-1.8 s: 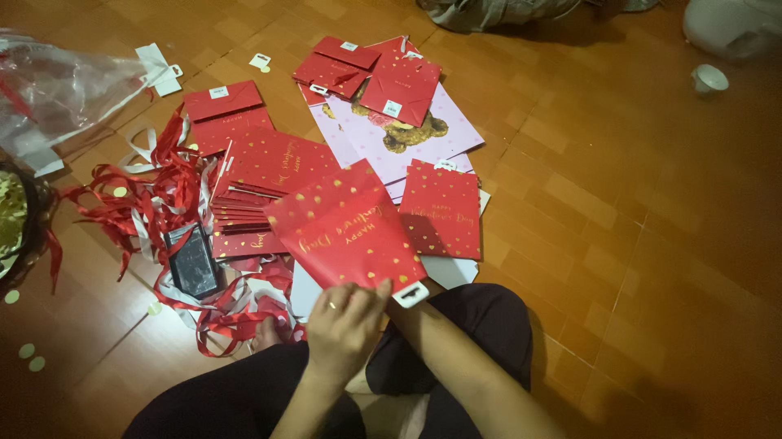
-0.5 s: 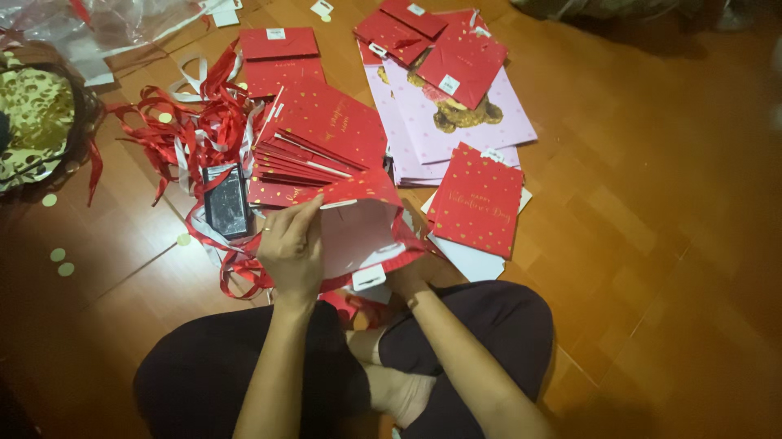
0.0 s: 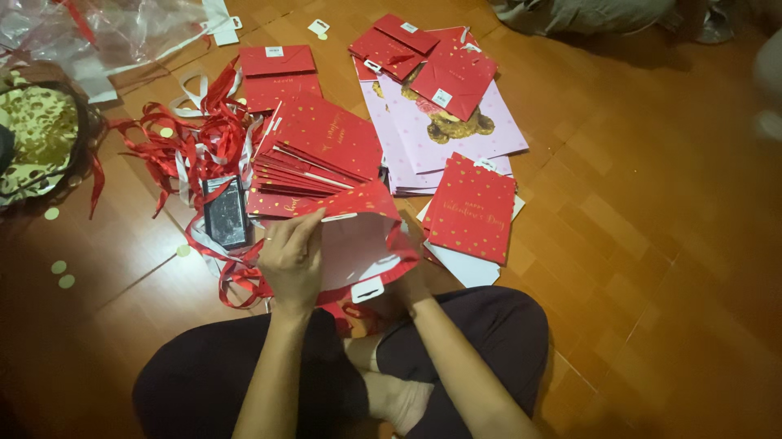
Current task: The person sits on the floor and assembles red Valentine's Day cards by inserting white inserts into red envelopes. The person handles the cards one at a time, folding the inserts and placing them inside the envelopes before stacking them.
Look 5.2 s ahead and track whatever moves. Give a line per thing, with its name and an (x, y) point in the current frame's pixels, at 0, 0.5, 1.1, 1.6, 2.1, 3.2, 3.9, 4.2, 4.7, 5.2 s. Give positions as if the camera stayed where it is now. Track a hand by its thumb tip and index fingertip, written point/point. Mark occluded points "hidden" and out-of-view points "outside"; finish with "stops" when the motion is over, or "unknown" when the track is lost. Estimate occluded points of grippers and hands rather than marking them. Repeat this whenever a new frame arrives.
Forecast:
red Valentine's gift bag with gold hearts: (354, 244) (357, 245) (354, 247) (354, 246) (352, 246) (312, 224) stops
white cardboard insert: hidden hidden hidden hidden hidden (366, 220) (365, 234) (359, 240) (370, 236) (365, 224)
white cardboard insert: hidden hidden hidden hidden hidden hidden hidden (374, 228) (403, 235) (442, 233)
left hand: (317, 223)/(320, 209) (324, 226)/(327, 209) (321, 225)/(324, 210) (320, 225)/(323, 210) (319, 225)/(322, 210) (342, 229)/(344, 209) (340, 235)/(354, 217) (342, 237)/(355, 220) (346, 238)/(354, 226) (331, 238)/(328, 224)
right hand: (382, 256)/(378, 250) (379, 248)/(376, 242) (383, 253)/(381, 245) (387, 249)/(384, 239) (393, 247)/(391, 235) (394, 221)/(395, 206) (386, 228)/(378, 207) (388, 227)/(378, 210) (387, 267)/(403, 201) (425, 247)/(443, 233)

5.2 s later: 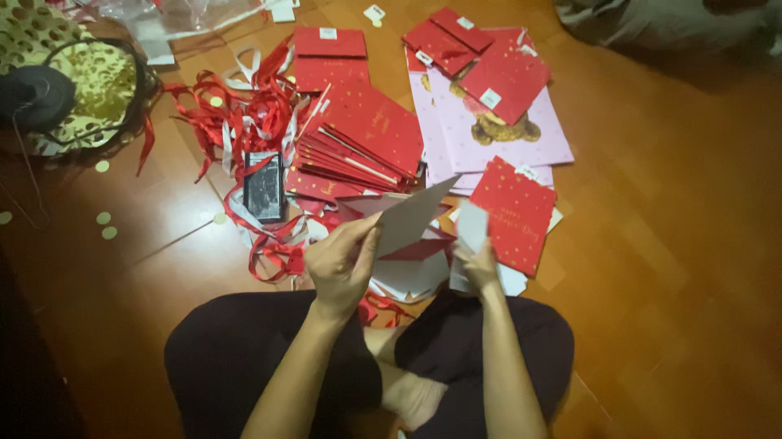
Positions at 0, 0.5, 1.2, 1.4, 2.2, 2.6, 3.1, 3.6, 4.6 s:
red Valentine's gift bag with gold hearts: (409, 241) (409, 241) (395, 241) (399, 243) (393, 260) (392, 267) (395, 263) (397, 256) (403, 240)
white cardboard insert: (409, 217) (392, 215) (400, 219) (401, 230) hidden hidden hidden hidden (402, 240)
white cardboard insert: (470, 234) (469, 253) stops
left hand: (374, 227)/(373, 213) (354, 224)/(354, 213) (357, 230)/(354, 202) (346, 263)/(341, 212) (346, 297)/(333, 238) (344, 293)/(331, 238) (348, 293)/(335, 236) (355, 295)/(342, 238) (347, 261)/(344, 220)
right hand: (452, 246)/(471, 235) (432, 226)/(429, 216) (445, 223)/(440, 213) (449, 248)/(445, 242) (377, 235)/(376, 225) (384, 234)/(385, 214) (380, 247)/(379, 229) (375, 255)/(373, 238) (432, 296)/(487, 223)

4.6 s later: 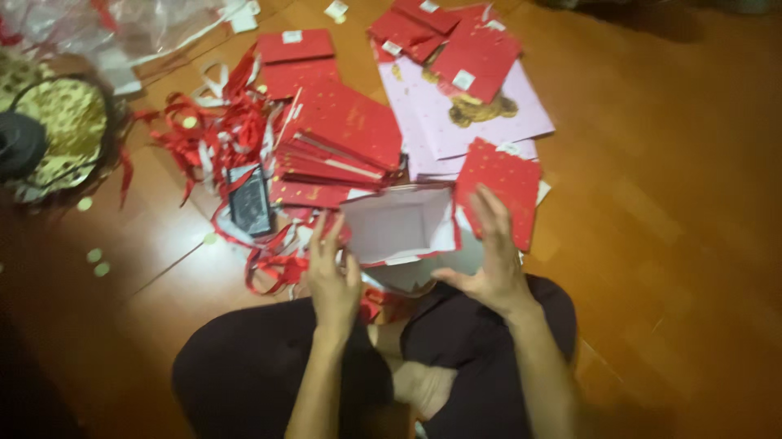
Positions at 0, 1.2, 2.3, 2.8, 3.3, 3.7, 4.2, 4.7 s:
red Valentine's gift bag with gold hearts: (397, 227) (378, 215) (386, 238) (377, 216) (376, 203) (377, 208) (358, 216) (363, 194)
left hand: (347, 257)/(338, 217) (360, 216)/(338, 198) (347, 240)/(349, 220) (337, 230)/(338, 226) (384, 250)/(376, 222) (392, 254)/(359, 223) (359, 226)/(327, 216) (320, 219)/(317, 219)
right hand: (434, 279)/(479, 200) (412, 221)/(418, 196) (427, 216)/(413, 215) (415, 225)/(414, 225) (387, 250)/(383, 218) (401, 234)/(426, 205) (403, 229)/(405, 223) (411, 223)/(423, 204)

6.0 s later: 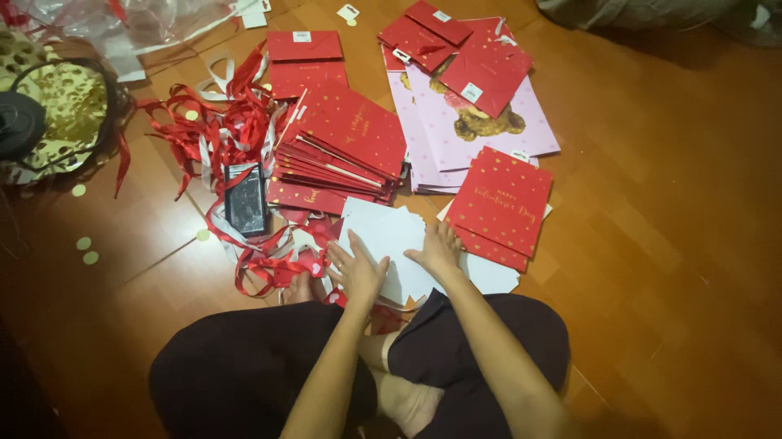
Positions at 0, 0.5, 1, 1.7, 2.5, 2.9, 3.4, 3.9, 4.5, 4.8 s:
red Valentine's gift bag with gold hearts: (354, 128) (354, 128) (353, 124) (362, 117) (381, 231) (381, 239) (401, 248) (404, 266) (391, 256) (380, 245)
left hand: (390, 259)/(348, 228) (388, 260)/(360, 227) (395, 263)/(372, 232) (392, 253)/(372, 225) (401, 290)/(400, 247) (403, 267)/(399, 265) (413, 279)/(408, 282) (429, 327)/(438, 300) (343, 244)/(348, 233) (335, 243)/(336, 235)
right hand: (407, 253)/(434, 225) (380, 190)/(393, 163) (386, 174)/(386, 156) (400, 156)/(398, 139) (431, 243)/(424, 224) (434, 249)/(430, 241) (405, 298)/(403, 293) (394, 284)/(393, 276) (456, 216)/(448, 220) (428, 251)/(438, 234)

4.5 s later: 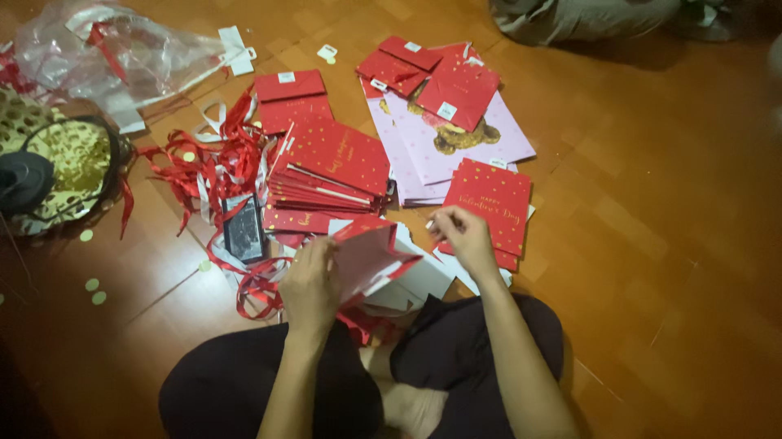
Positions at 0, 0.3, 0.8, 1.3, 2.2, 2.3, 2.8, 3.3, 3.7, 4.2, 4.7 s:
red Valentine's gift bag with gold hearts: (370, 259) (361, 251) (343, 238) (368, 254) (343, 243) (342, 241) (348, 245) (365, 266) (366, 270) (377, 263) (384, 269)
white cardboard insert: hidden hidden hidden (458, 223) (442, 236) (440, 239) (414, 235) (426, 224) (378, 247) hidden hidden
left hand: (330, 256)/(334, 245) (323, 257)/(323, 249) (320, 266)/(306, 230) (330, 264)/(329, 234) (313, 262)/(304, 234) (311, 263)/(303, 234) (311, 262)/(308, 234) (339, 271)/(345, 248) (320, 277)/(320, 243) (326, 281)/(325, 245) (328, 277)/(319, 241)
right hand: (435, 223)/(429, 228) (417, 262)/(426, 246) (410, 281)/(429, 249) (465, 229)/(476, 221) (389, 273)/(417, 251) (388, 269)/(414, 237) (427, 244)/(437, 231) (449, 240)/(461, 230) (423, 270)/(415, 249) (365, 260)/(366, 258) (379, 243)/(379, 239)

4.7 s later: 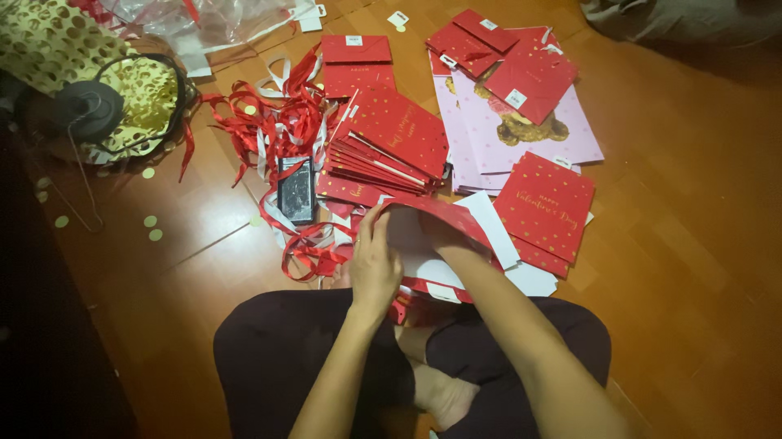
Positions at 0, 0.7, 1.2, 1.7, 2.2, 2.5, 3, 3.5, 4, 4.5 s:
red Valentine's gift bag with gold hearts: (434, 248) (432, 247) (444, 246) (430, 224) (440, 218) (440, 216) (435, 223) (436, 231) (432, 235) (429, 229)
left hand: (389, 250)/(386, 212) (386, 246)/(387, 212) (405, 242)/(398, 217) (379, 203)/(372, 183) (416, 214)/(394, 166) (422, 215)/(400, 171) (404, 214)/(389, 189) (396, 218)/(404, 210) (390, 227)/(397, 222) (396, 229)/(400, 222)
right hand: (425, 220)/(425, 216) (399, 237)/(396, 226) (421, 243)/(418, 228) (487, 275)/(522, 196) (468, 239)/(466, 218) (453, 242)/(457, 223) (449, 238)/(451, 234) (464, 224)/(463, 215) (461, 236)/(460, 225) (460, 230)/(462, 229)

